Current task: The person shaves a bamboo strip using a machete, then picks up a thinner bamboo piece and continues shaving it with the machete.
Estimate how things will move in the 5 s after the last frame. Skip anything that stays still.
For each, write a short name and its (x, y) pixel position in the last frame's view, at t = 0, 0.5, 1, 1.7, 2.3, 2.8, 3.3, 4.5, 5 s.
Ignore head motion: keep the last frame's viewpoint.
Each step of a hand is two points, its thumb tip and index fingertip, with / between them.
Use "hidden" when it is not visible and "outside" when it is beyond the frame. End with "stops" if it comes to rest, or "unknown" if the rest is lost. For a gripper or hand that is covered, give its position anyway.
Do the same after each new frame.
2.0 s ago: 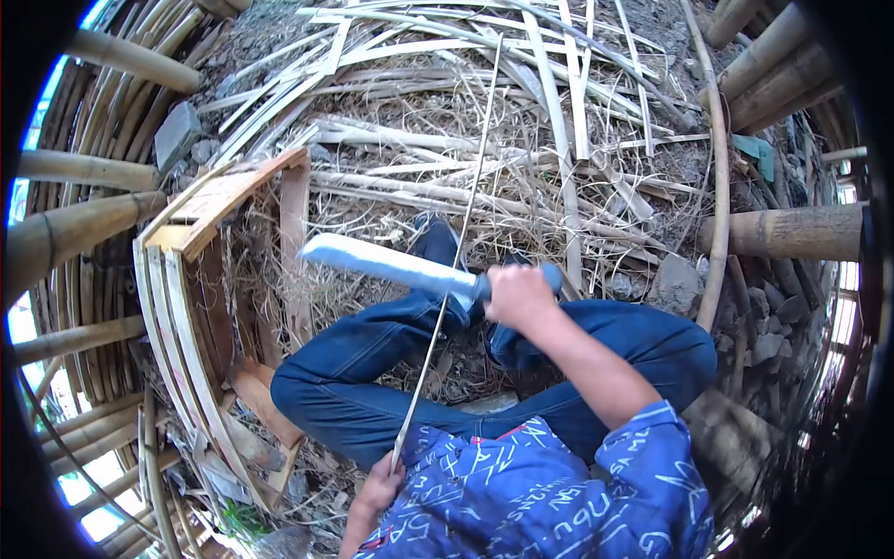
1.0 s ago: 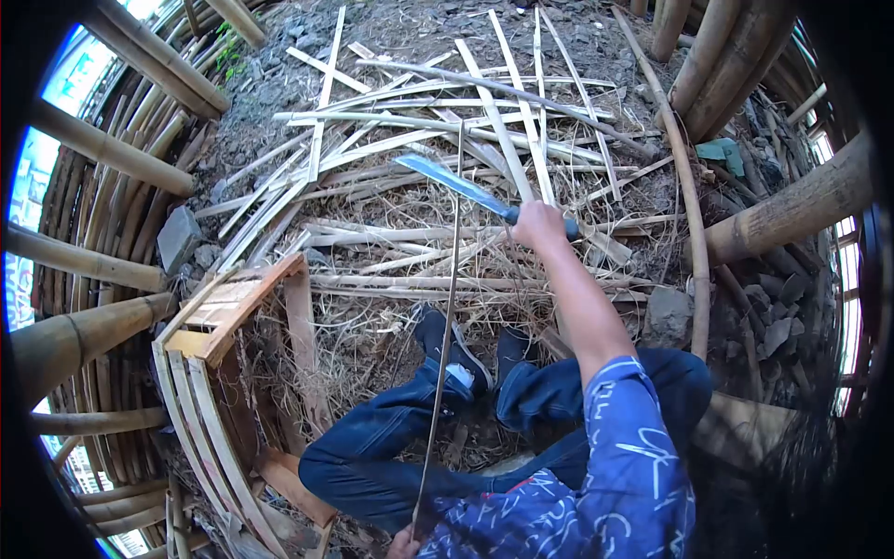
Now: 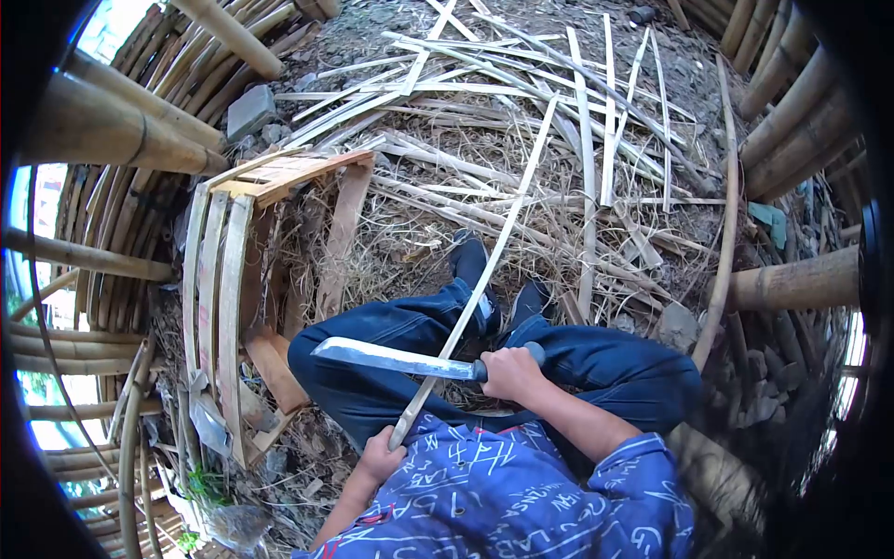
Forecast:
machete with dark handle: (422, 365) (464, 271) (510, 188) (522, 173) (400, 333) (445, 302) (471, 272) (433, 315) (474, 254)
long flat bamboo strip: (487, 273) (489, 268) (478, 255) (484, 260) (478, 274) (483, 279) (479, 287) (473, 283) (470, 288)
left hand: (402, 443)/(396, 437) (398, 446)/(399, 436) (391, 443)/(392, 435) (411, 440)/(399, 435) (394, 451)/(397, 450) (389, 454)/(394, 461) (393, 462)/(397, 469) (391, 462)/(390, 460) (391, 465)/(391, 463)
right hand: (489, 376)/(493, 365) (518, 299)/(524, 290) (554, 215)/(558, 211) (555, 233)/(558, 233) (465, 374)/(466, 364) (496, 338)/(500, 330) (522, 296)/(527, 289) (494, 336)/(498, 325) (525, 281)/(528, 274)

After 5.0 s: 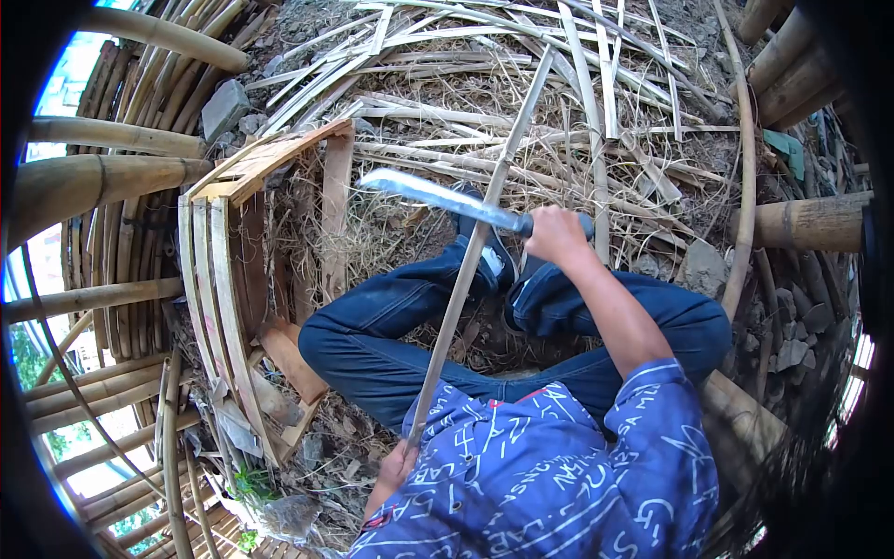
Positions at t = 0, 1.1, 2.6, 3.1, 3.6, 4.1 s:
machete with dark handle: (472, 208) (434, 307) (470, 220) (528, 155) (447, 265) (471, 235)
long flat bamboo strip: (475, 245) (480, 245) (477, 253) (476, 275) stops
left hand: (415, 444)/(416, 441) (416, 438)/(422, 446) (414, 442)/(419, 446) (409, 468)/(414, 468) (405, 463)/(409, 468) (406, 461)/(411, 462)
right hand: (532, 231)/(535, 223) (505, 325)/(508, 313) (533, 239)/(536, 228) (570, 186)/(573, 182) (514, 290)/(518, 280) (524, 260)/(528, 249)

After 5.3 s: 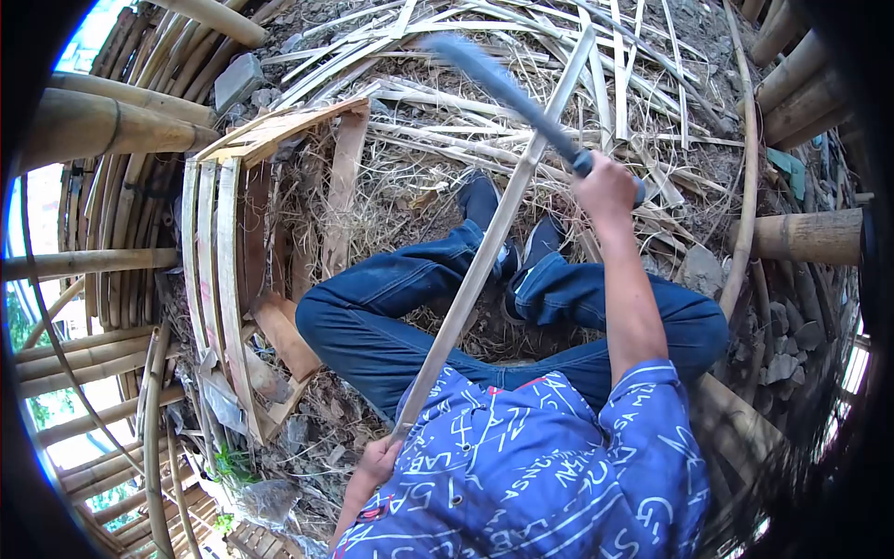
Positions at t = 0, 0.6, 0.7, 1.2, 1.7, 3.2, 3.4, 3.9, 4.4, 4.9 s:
machete with dark handle: (531, 112) (471, 220) (452, 249) (464, 232) (525, 142) (491, 163) (502, 143) (510, 128) (539, 115) (489, 172)
long flat bamboo strip: (496, 235) (485, 210) (487, 210) (488, 205) (492, 205) (488, 197) stops
left hand: (400, 440)/(408, 442) (407, 386)/(406, 391) (410, 383)/(409, 387) (412, 381)/(411, 385) (411, 385)/(410, 390) (410, 385)/(412, 390) stops
right hand: (577, 168)/(585, 160) (542, 268)/(544, 256) (518, 286)/(521, 274) (525, 255)/(529, 245) (572, 169)/(577, 164) (546, 184)/(550, 177) (551, 167)/(554, 161) (559, 152)/(562, 144) (578, 155)/(581, 151) (544, 193)/(547, 184)

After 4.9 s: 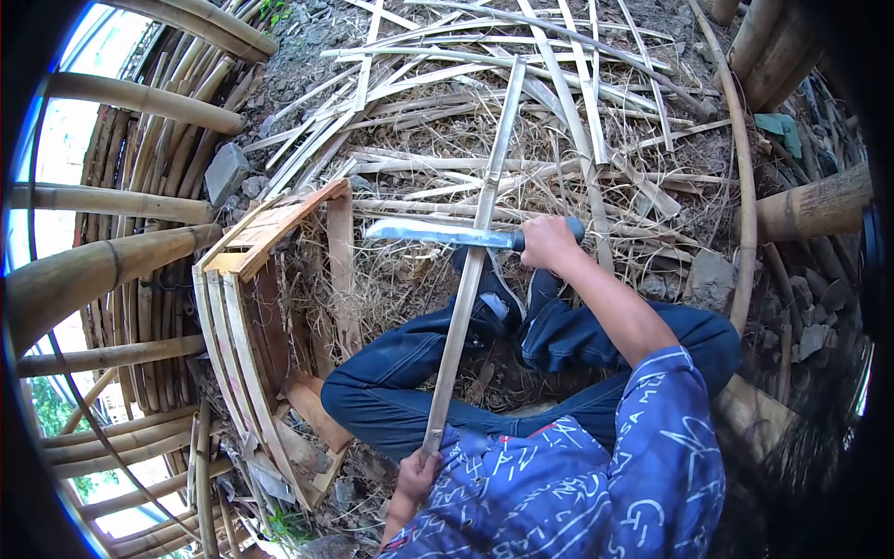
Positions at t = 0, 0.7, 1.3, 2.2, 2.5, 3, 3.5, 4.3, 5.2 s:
machete with dark handle: (472, 236) (526, 164) (477, 255) (469, 257) (436, 357) (450, 328) (492, 231) (443, 372) (445, 374)
long flat bamboo strip: (475, 257) (484, 256) (482, 262) (481, 258) (481, 260) (481, 261) (482, 260) (472, 269) (471, 276)
right hand: (530, 246)/(532, 235) (573, 191)/(579, 184) (536, 263)/(538, 253) (531, 278)/(529, 267) (502, 358)/(501, 349) (515, 322)/(512, 311) (549, 245)/(552, 235) (505, 377)/(504, 366) (509, 367)/(508, 353)

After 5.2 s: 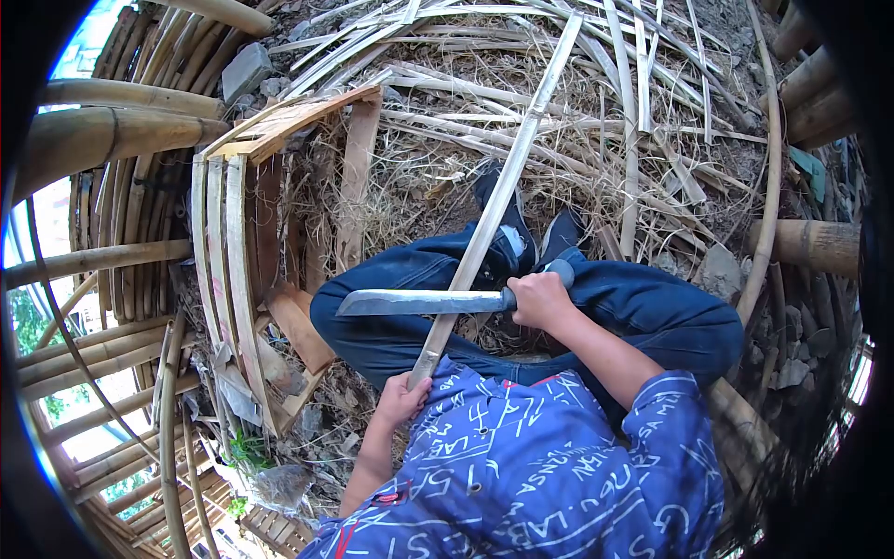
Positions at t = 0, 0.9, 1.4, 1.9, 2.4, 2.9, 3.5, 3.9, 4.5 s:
machete with dark handle: (450, 302) (524, 206) (543, 157) (428, 341) (434, 331) (510, 208) (418, 345) (421, 341) (432, 333)
long flat bamboo strip: (497, 204) (496, 206) (492, 199) (484, 205) (486, 206) (484, 208) (484, 215) stops
right hand: (518, 306)/(520, 291) (581, 229)/(585, 218) (594, 200)/(597, 192) (490, 347)/(490, 332) (498, 332)/(499, 317) (566, 237)/(568, 229) (489, 357)/(489, 344) (490, 349)/(490, 333) (498, 338)/(500, 324)

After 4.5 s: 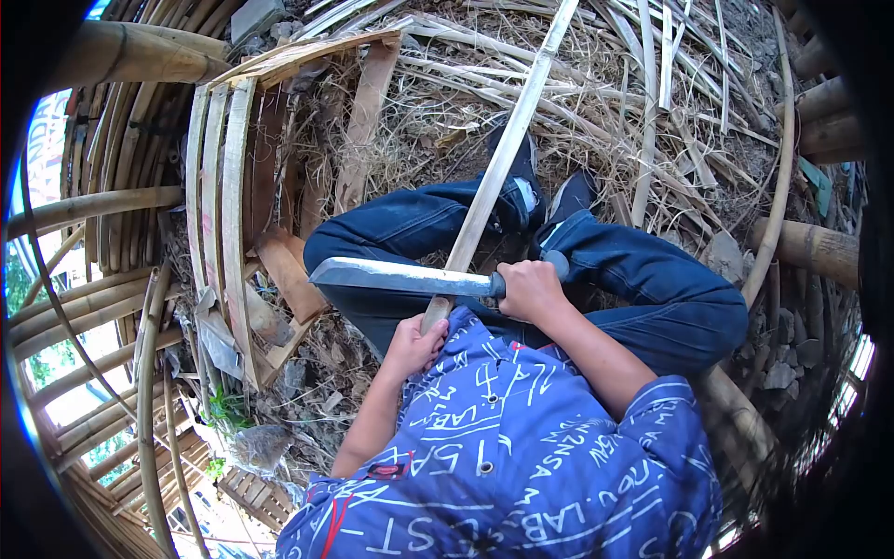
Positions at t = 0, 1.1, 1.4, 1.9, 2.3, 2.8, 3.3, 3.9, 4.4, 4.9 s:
machete with dark handle: (436, 282) (475, 221) (423, 291) (450, 241) (500, 175) (452, 228) (428, 286) (517, 184) (480, 212) (465, 210)
left hand: (446, 317)/(443, 329) (446, 318)/(444, 331) (447, 318)/(444, 330) (448, 318)/(447, 327) (446, 325)/(445, 334) (451, 317)/(451, 326) (469, 315)/(467, 328) (460, 324)/(460, 334) stops
right hand: (505, 293)/(508, 278) (542, 261)/(543, 248) (492, 310)/(494, 296) (521, 265)/(523, 254) (553, 223)/(558, 215) (529, 274)/(531, 261) (504, 305)/(505, 290) (579, 228)/(581, 219) (552, 252)/(550, 244) (535, 242)/(536, 230)

